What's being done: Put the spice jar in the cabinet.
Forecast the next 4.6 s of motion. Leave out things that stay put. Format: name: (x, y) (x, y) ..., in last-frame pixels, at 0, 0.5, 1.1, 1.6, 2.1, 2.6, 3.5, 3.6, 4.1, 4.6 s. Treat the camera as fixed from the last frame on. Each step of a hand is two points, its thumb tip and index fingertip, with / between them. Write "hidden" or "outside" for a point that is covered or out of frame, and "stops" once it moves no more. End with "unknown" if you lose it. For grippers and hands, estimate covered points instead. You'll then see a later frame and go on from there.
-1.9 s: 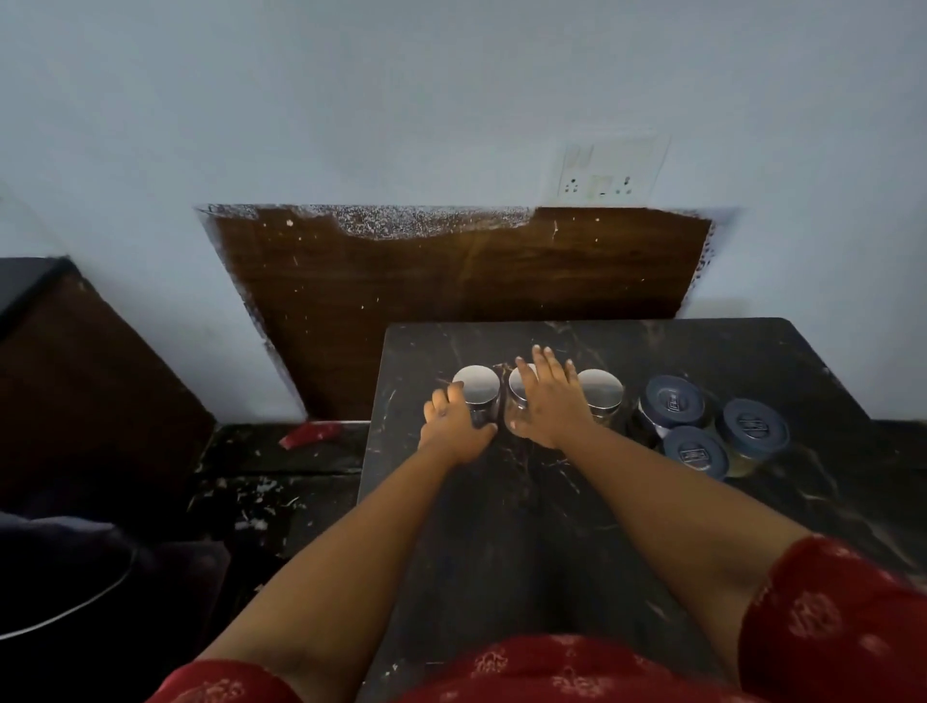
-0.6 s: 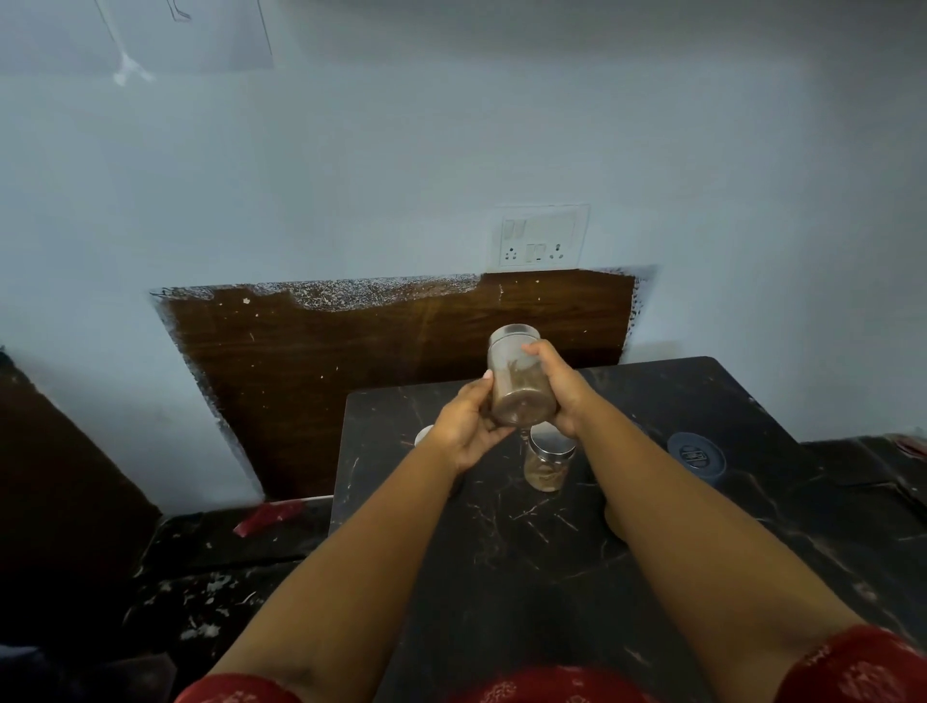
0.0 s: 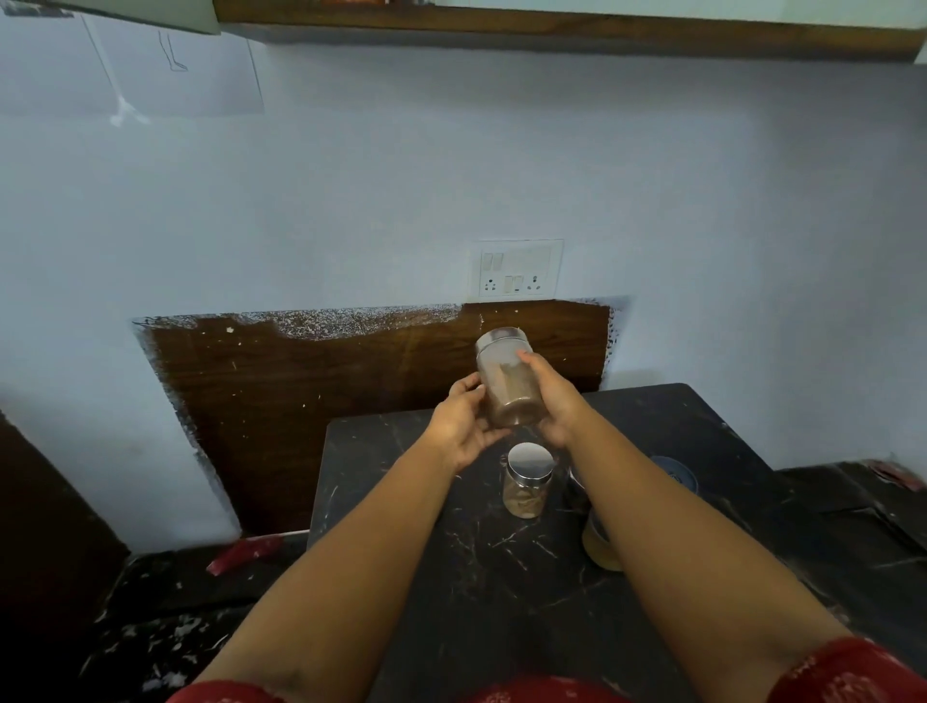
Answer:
steel-lidded glass jar of brown spice: (508, 378) (547, 368) (565, 358) (554, 341) (553, 98) outside outside outside outside outside
left hand: (483, 386)/(489, 377) (527, 365)/(531, 357) (549, 368)/(550, 359) (553, 345)/(542, 338) (569, 103)/(532, 92) outside/(422, 9) outside/(425, 2) outside/(425, 3) outside/(423, 5) (485, 38)/outside
right hand: (516, 355)/(508, 372) (570, 339)/(560, 363) (567, 375)/(573, 354) (556, 377)/(581, 326) (549, 114)/(622, 76) outside (458, 7)/outside (459, 10)/outside (460, 9)/outside (481, 65)/(511, 7)

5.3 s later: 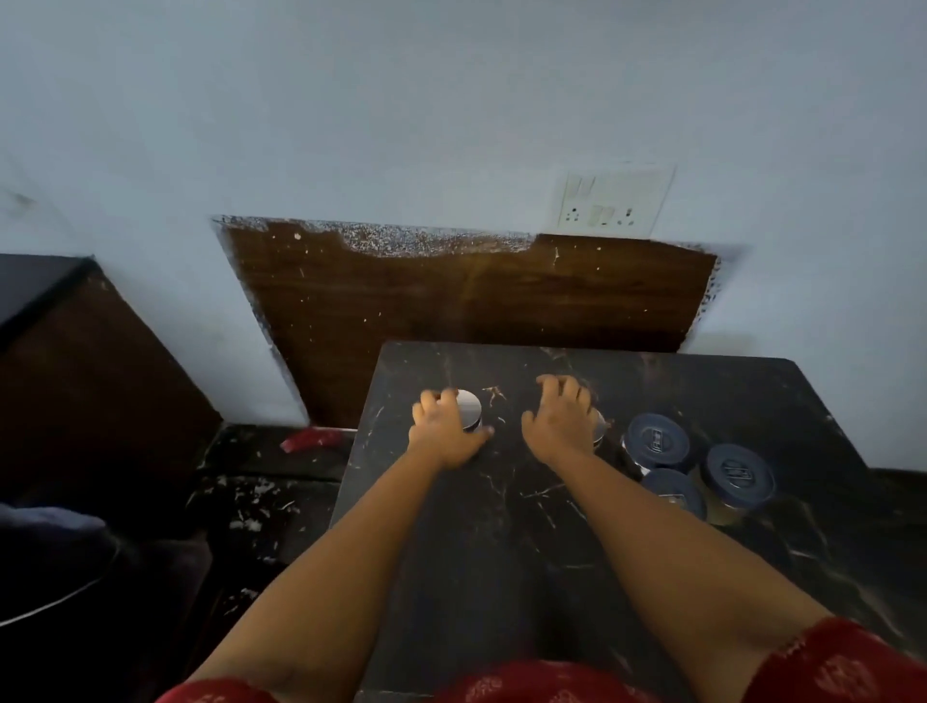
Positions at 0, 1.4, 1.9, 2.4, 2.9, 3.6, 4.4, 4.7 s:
steel-lidded glass jar of black pepper: (465, 416) (556, 347) (575, 310) (570, 303) (572, 289) outside outside outside
left hand: (488, 427)/(451, 390) (533, 292)/(536, 327) (538, 287)/(563, 305) (554, 288)/(565, 300) (527, 271)/(560, 284) outside outside outside
right hand: (524, 412)/(541, 381) (529, 384)/(568, 324) (549, 326)/(585, 302) (573, 299)/(570, 308) (539, 315)/(580, 277) outside outside outside

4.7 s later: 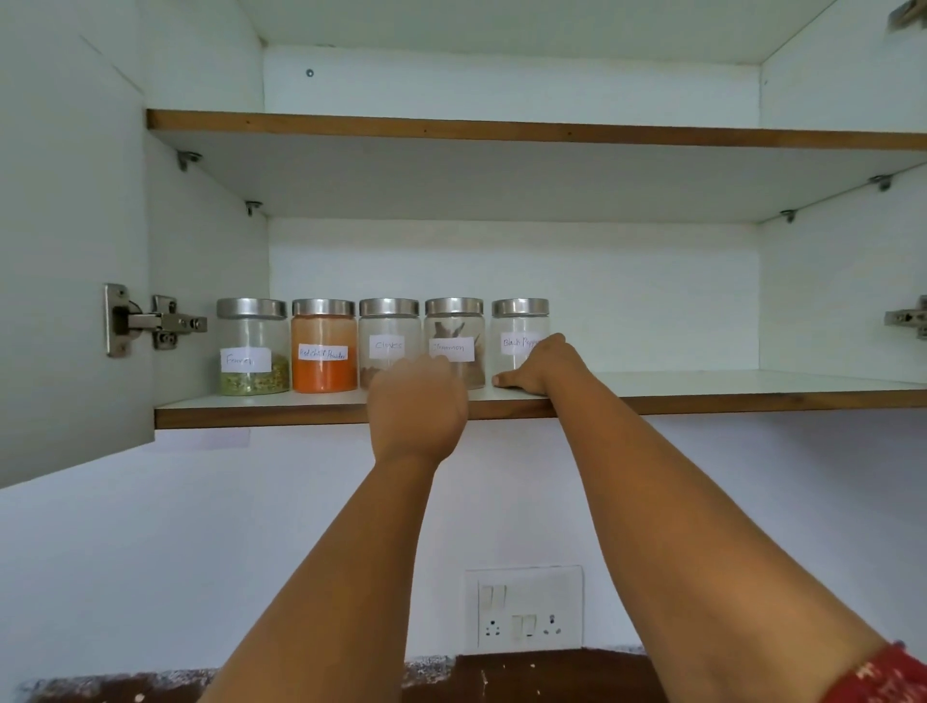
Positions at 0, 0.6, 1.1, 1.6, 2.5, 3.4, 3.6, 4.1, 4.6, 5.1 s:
left hand: (444, 372)/(440, 375) (444, 370)/(440, 374) (444, 371)/(439, 371) (445, 371)/(439, 369) outside outside outside outside outside outside
right hand: (491, 377)/(548, 349) (494, 379)/(547, 349) (493, 379)/(545, 350) (497, 383)/(562, 346) outside outside outside outside outside outside

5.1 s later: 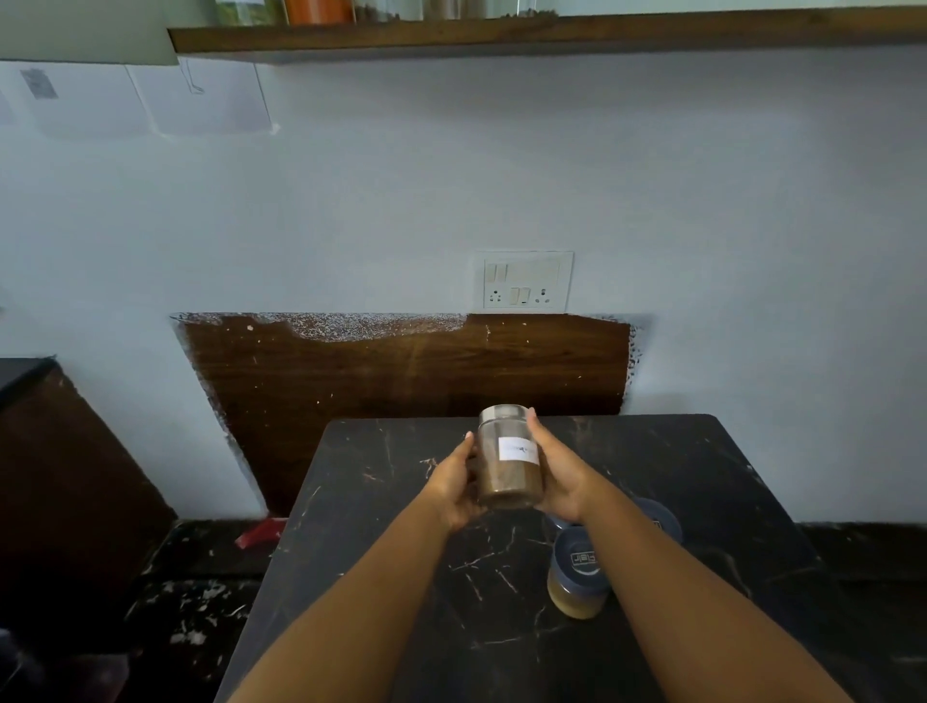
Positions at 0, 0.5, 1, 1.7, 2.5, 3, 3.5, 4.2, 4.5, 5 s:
steel-lidded glass jar of cinnamon: (508, 457) (474, 425) (582, 259) outside outside outside stops
grey-lidded jar of garam masala: (578, 574) (578, 574) (578, 574) (578, 574) (578, 574) (578, 574) (578, 574) (559, 566) (501, 493) (502, 461)
left hand: (476, 436)/(501, 450) (454, 403)/(481, 418) (551, 235)/(569, 243) outside/(514, 3) outside/(524, 7) (557, 149)/(537, 87) (533, 479)/(513, 432) (514, 532)/(490, 505) (486, 468)/(527, 494) (488, 421)/(527, 448)
right hand: (523, 414)/(493, 441) (457, 475)/(489, 425) (552, 306)/(605, 241) (607, 10)/outside outside (576, 169)/(602, 133) (594, 487)/(615, 477) (545, 550)/(599, 521) (521, 462)/(551, 450) (558, 420)/(542, 443)

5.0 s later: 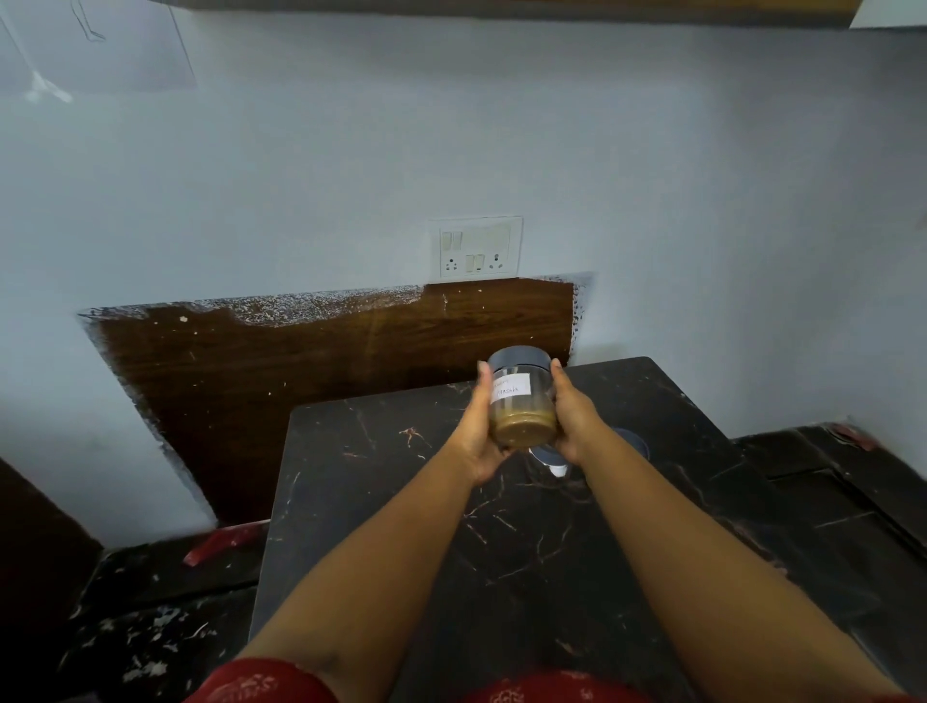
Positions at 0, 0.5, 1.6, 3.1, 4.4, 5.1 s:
grey-lidded jar of garam masala: (520, 397) (512, 363) outside outside hidden hidden
grey-lidded jar of yellow-brown powder: (632, 445) (632, 445) (632, 445) hidden (622, 452) (595, 411)
left hand: (493, 369)/(525, 391) (483, 346)/(510, 356) outside outside (568, 444)/(540, 407) (562, 412)/(590, 430)
right hand: (551, 362)/(533, 387) (528, 345)/(519, 363) outside outside (596, 472)/(623, 423) (604, 379)/(620, 393)

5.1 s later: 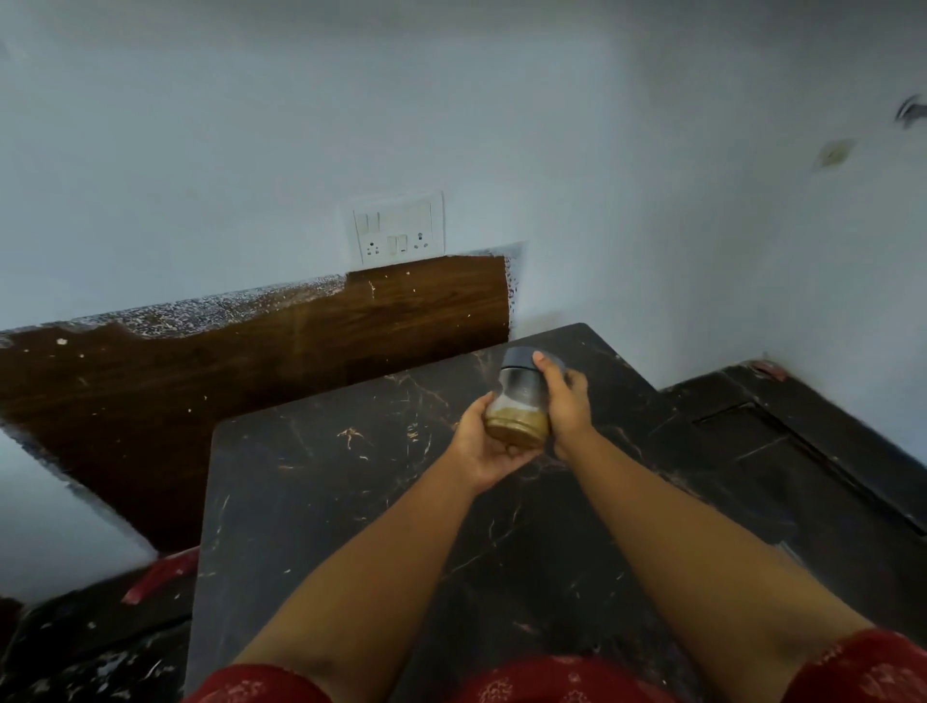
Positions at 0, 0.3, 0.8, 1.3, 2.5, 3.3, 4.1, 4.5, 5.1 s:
grey-lidded jar of yellow-brown powder: (521, 399) (498, 408) (481, 404) (487, 382) (639, 112) outside outside outside hidden
left hand: (496, 397)/(527, 410) (472, 396)/(499, 418) (475, 377)/(487, 386) (478, 367)/(473, 367) (581, 135)/(588, 148) outside (536, 21)/outside (544, 32)/outside (486, 443)/(440, 404)
right hand: (533, 358)/(553, 368) (499, 362)/(531, 383) (515, 363)/(498, 395) (504, 353)/(490, 366) (583, 164)/(624, 123) outside outside (582, 19)/outside (481, 442)/(487, 386)

